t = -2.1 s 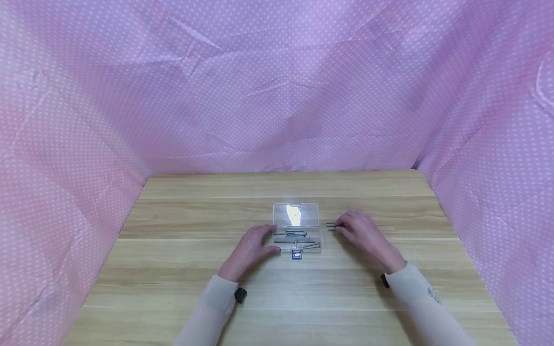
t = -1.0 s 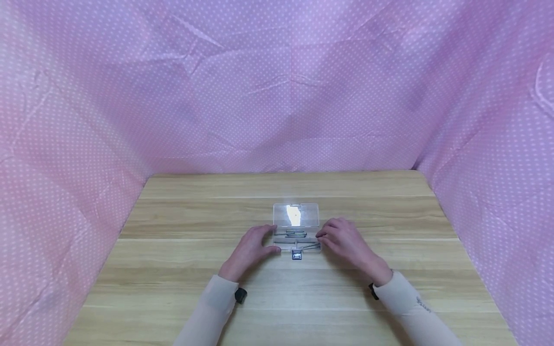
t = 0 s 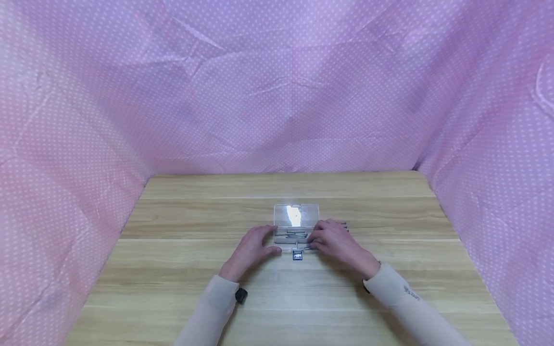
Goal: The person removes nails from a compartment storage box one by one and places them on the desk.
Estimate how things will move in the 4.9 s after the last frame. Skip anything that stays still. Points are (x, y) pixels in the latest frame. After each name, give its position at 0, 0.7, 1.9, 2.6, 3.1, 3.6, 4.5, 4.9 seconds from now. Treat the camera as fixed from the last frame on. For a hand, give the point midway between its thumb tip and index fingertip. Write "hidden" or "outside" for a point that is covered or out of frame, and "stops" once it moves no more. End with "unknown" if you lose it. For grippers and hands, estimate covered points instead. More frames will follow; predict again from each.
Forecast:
long steel nail: (306, 243) (307, 243) (307, 243) (307, 244) (308, 243) (308, 242) (311, 239) (316, 237)

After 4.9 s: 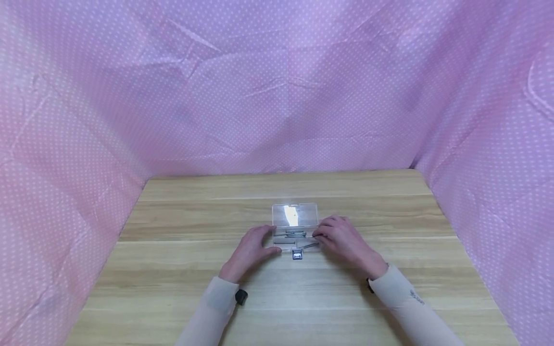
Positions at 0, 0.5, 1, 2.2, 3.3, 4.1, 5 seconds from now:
long steel nail: (314, 236) (319, 233) (326, 230) (335, 219) stops
right hand: (314, 241) (320, 237) (326, 234) (336, 220) (332, 220) (333, 220) (329, 223)

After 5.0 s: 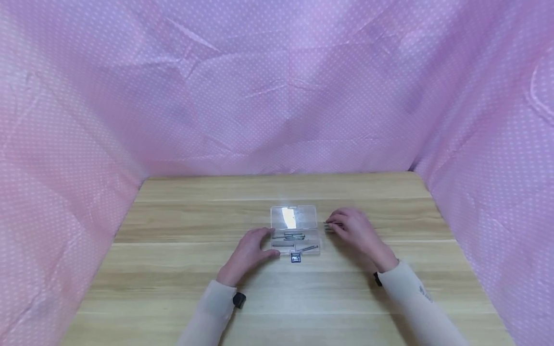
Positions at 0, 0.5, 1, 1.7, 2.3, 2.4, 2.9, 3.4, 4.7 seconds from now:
right hand: (329, 226) (322, 236) (314, 245) (308, 249) (305, 250) stops

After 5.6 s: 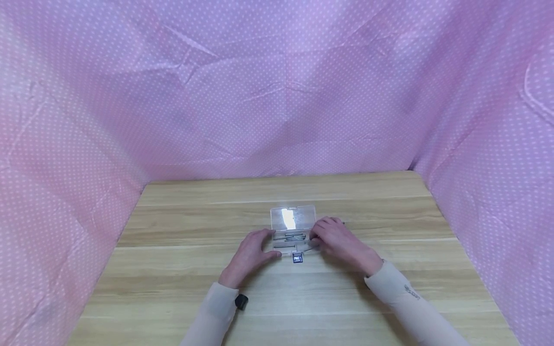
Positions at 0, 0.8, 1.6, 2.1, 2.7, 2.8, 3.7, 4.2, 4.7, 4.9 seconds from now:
long steel nail: (311, 240) (319, 232) (327, 226) (331, 222) (334, 219) stops
right hand: (310, 243) (319, 234) (327, 228) (330, 223) stops

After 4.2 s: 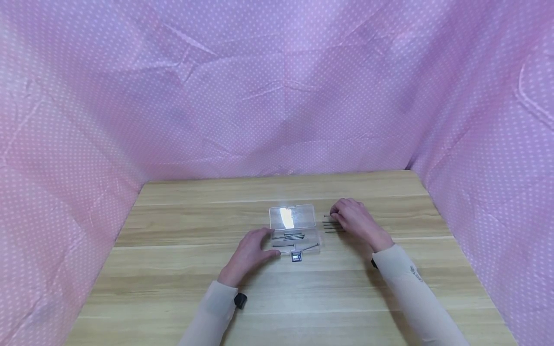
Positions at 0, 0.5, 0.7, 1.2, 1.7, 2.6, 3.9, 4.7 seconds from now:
right hand: (332, 217) (331, 217) (331, 218) (330, 219) (330, 220) (333, 217) (309, 248) (307, 250)

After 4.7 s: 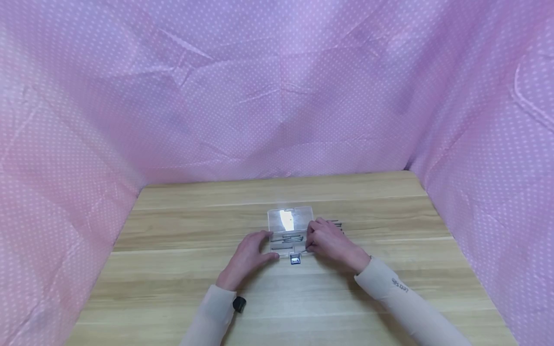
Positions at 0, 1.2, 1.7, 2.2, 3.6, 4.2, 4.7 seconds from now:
left hand: (273, 248) (272, 246) (272, 246) (272, 246) (291, 247) (306, 250) (311, 251)
right hand: (306, 252) (299, 253) (300, 250) (310, 241) (314, 242) stops

